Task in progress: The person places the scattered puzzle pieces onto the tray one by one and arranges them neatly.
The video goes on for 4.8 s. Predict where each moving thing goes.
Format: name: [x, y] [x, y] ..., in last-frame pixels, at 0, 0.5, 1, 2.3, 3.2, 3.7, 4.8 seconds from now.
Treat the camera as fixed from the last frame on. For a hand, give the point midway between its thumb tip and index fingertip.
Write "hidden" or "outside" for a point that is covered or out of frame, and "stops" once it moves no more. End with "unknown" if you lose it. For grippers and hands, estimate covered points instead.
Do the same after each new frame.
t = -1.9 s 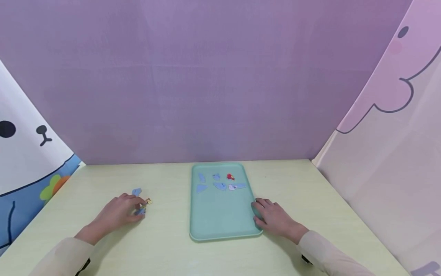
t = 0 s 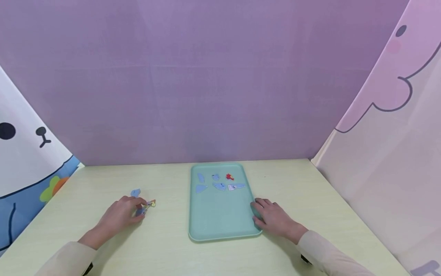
blue and yellow puzzle piece: [146, 206] [155, 204] [170, 205] [199, 199] [202, 198] stops
left hand: [143, 211] [151, 208] [165, 208] [195, 202] [199, 202] [198, 202] [178, 197]

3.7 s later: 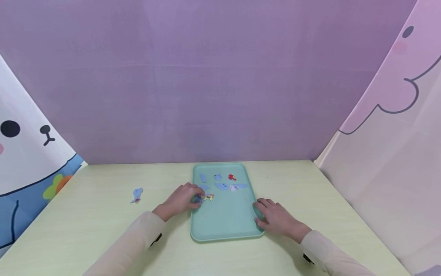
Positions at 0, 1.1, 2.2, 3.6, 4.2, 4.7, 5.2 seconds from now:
left hand: [201, 202] [180, 197] [142, 196] [137, 198] stops

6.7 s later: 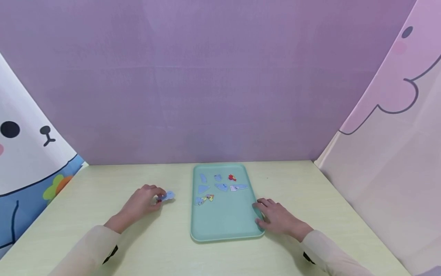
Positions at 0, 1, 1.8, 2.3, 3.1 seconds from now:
blue puzzle piece with red spot: [166, 197] [201, 199] [218, 198] [223, 198] [225, 199]
left hand: [161, 200] [196, 203] [214, 201] [219, 200] [221, 201]

